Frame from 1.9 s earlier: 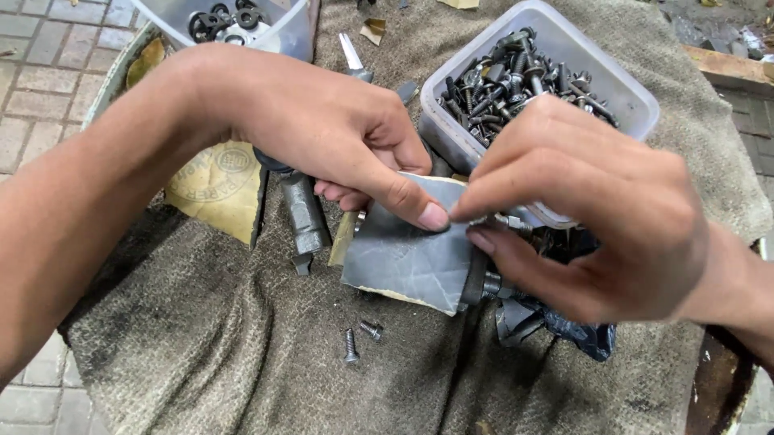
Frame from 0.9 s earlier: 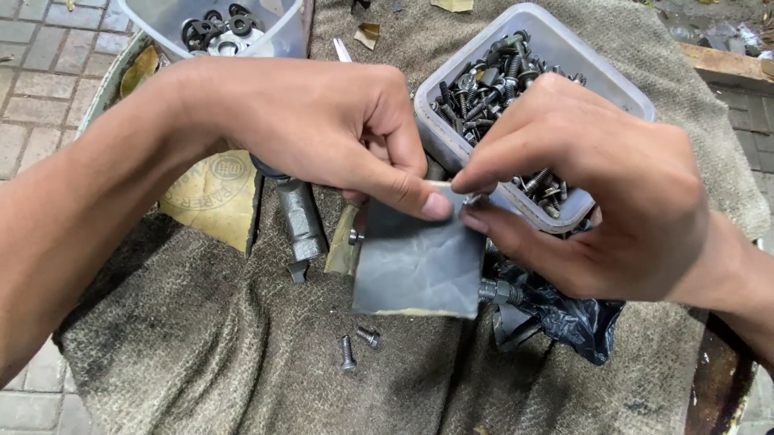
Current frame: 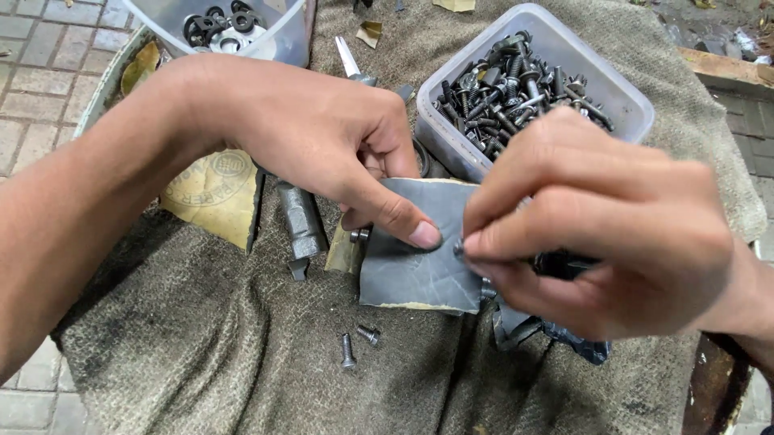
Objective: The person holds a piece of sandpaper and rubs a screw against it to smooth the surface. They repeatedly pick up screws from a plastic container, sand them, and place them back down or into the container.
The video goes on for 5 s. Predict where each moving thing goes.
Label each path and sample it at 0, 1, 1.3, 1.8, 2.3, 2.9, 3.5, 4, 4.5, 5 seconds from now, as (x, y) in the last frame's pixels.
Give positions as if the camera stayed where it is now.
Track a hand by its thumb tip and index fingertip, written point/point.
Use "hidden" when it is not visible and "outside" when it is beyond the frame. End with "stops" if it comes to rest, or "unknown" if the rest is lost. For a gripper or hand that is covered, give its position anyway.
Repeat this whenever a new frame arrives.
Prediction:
small metal screw: (460, 249) (456, 250) (462, 218) (458, 251) (457, 246) (458, 241) (461, 225) (464, 202) (456, 261) (462, 199)
right hand: (472, 256)/(482, 250) (464, 256)/(486, 252) (470, 214)/(491, 215) (466, 258)/(479, 260) (474, 259)/(473, 259) (471, 246)/(474, 250) (469, 228)/(478, 243) (464, 203)/(485, 209) (469, 269)/(494, 272) (460, 194)/(495, 203)

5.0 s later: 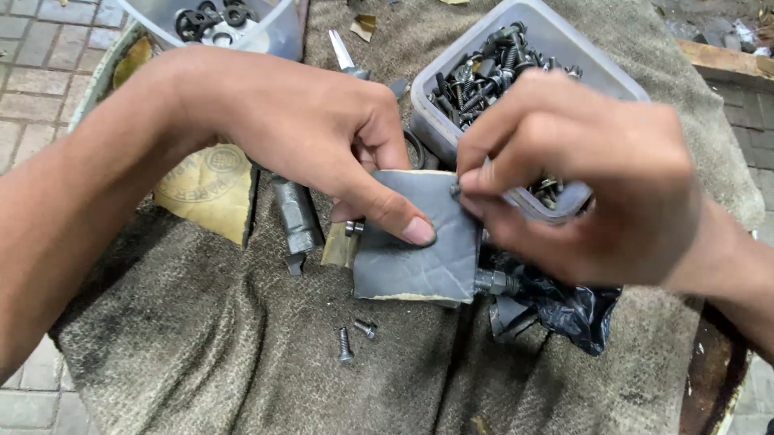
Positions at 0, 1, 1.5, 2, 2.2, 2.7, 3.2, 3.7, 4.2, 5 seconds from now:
small metal screw: (456, 190) (454, 193) (456, 210) (454, 220) (456, 191) (453, 241) (455, 231) (462, 195) (454, 235) (459, 210)
left hand: (421, 245)/(347, 243) (422, 246)/(334, 227) (420, 241)/(346, 243) (421, 244)/(346, 243) (423, 242)/(342, 241) (421, 242)/(335, 223) (423, 243)/(331, 220) (424, 243)/(339, 235) (423, 243)/(331, 223) (423, 244)/(333, 224)
right hand: (455, 185)/(489, 193) (456, 194)/(486, 201) (456, 211)/(479, 223) (460, 216)/(483, 232) (460, 190)/(494, 193) (464, 240)/(509, 258) (460, 231)/(504, 248) (472, 190)/(495, 219) (471, 234)/(505, 250) (469, 200)/(507, 234)

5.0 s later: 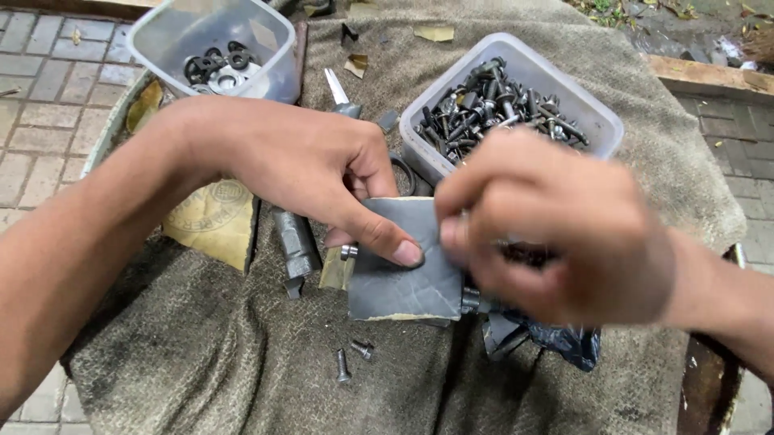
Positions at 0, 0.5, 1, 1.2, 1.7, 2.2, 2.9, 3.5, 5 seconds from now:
small metal screw: (440, 233) (441, 216) (437, 274) (443, 244) (444, 217) (436, 281) (443, 239) (439, 283) (442, 261)
right hand: (448, 224)/(484, 254) (442, 217)/(471, 222) (447, 272)/(496, 282) (446, 244)/(499, 261) (451, 217)/(479, 232) (445, 282)/(491, 292) (452, 238)/(490, 255) (456, 283)/(478, 295) (446, 258)/(497, 271)

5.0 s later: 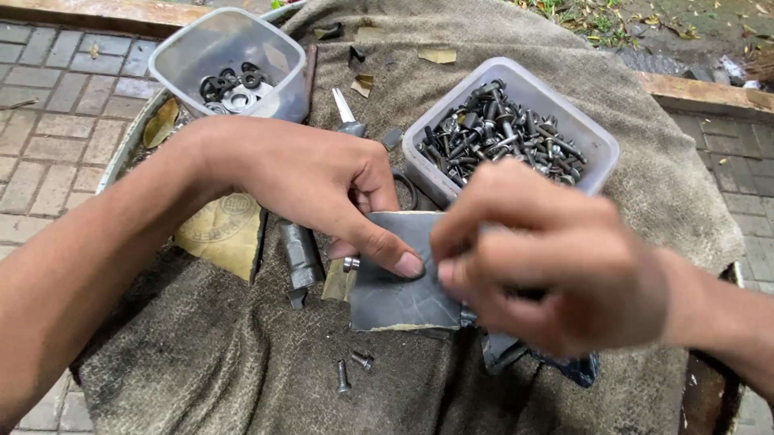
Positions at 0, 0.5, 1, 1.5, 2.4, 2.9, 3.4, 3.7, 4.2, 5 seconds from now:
small metal screw: (439, 273) (437, 274) (443, 235) (438, 288) (445, 241) (442, 266) (445, 246) (447, 227) (442, 283) (446, 238)
right hand: (443, 270)/(491, 283) (447, 280)/(494, 291) (452, 234)/(475, 253) (447, 293)/(495, 299) (452, 238)/(474, 255) (453, 271)/(484, 281) (454, 240)/(493, 263) (461, 218)/(485, 248) (450, 279)/(494, 297) (456, 229)/(489, 244)

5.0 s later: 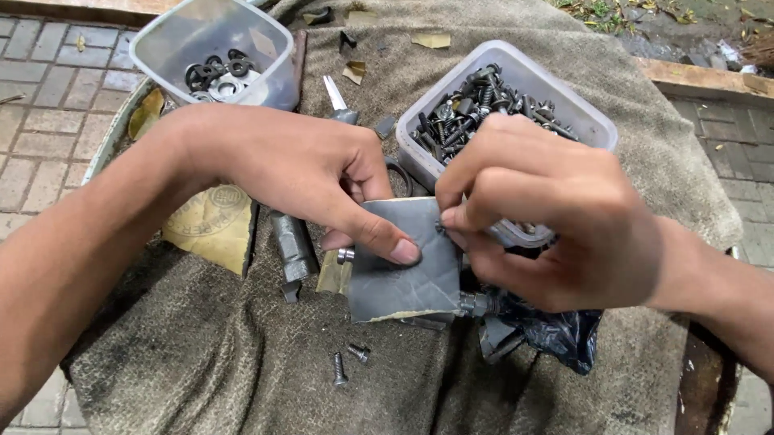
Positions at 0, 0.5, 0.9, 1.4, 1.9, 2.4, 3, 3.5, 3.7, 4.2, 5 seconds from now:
small metal screw: (440, 226) (433, 281) (438, 265) (439, 249) (438, 253) (435, 268) (436, 276) (439, 245) (438, 258) (439, 247) (439, 257)
left hand: (410, 262)/(321, 247) (409, 264)/(321, 246) (411, 260)/(321, 247) (412, 260)/(323, 247) (414, 260)/(326, 246) (415, 258)/(328, 248) (414, 259)/(322, 242) (411, 259)/(319, 243) (413, 259)/(320, 247) (413, 259)/(326, 246) (417, 259)/(339, 254)
right hand: (450, 216)/(483, 231) (445, 284)/(484, 296) (443, 258)/(487, 280) (450, 247)/(477, 258) (450, 250)/(467, 258) (443, 261)/(477, 278) (443, 274)/(478, 286) (451, 252)/(468, 250) (446, 255)/(491, 269) (453, 252)/(473, 250) (456, 253)/(468, 263)

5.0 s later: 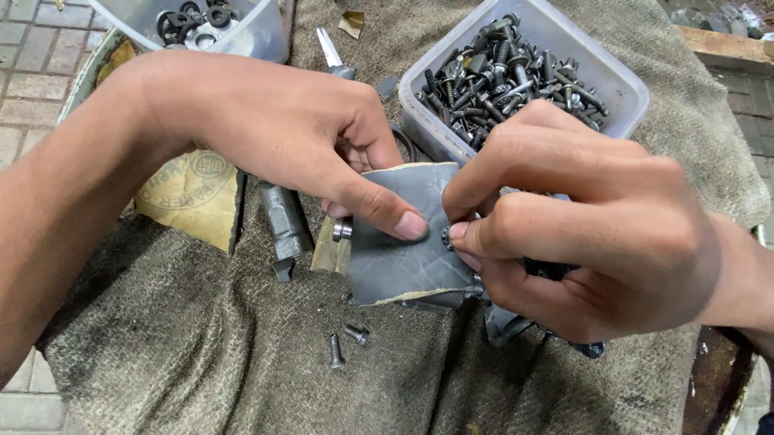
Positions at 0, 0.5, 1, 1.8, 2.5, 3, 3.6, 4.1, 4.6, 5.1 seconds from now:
small metal screw: (447, 238) (449, 237) (448, 242) (444, 199) (444, 202) (438, 211) (446, 200) (449, 217) (437, 214) (448, 212)
left hand: (421, 238)/(333, 232) (418, 238)/(333, 232) (417, 237)/(320, 222) (417, 233)/(313, 210) (424, 236)/(321, 210) (421, 238)/(328, 231) (423, 238)/(321, 219) (425, 239)/(323, 227) (413, 230)/(300, 237) (418, 229)/(349, 220)
right hand: (468, 234)/(482, 246) (458, 234)/(497, 248) (454, 242)/(491, 252) (463, 201)/(477, 205) (458, 207)/(465, 203) (445, 225)/(445, 198) (451, 198)/(463, 207) (462, 220)/(484, 221) (456, 214)/(489, 216) (474, 217)/(471, 216)

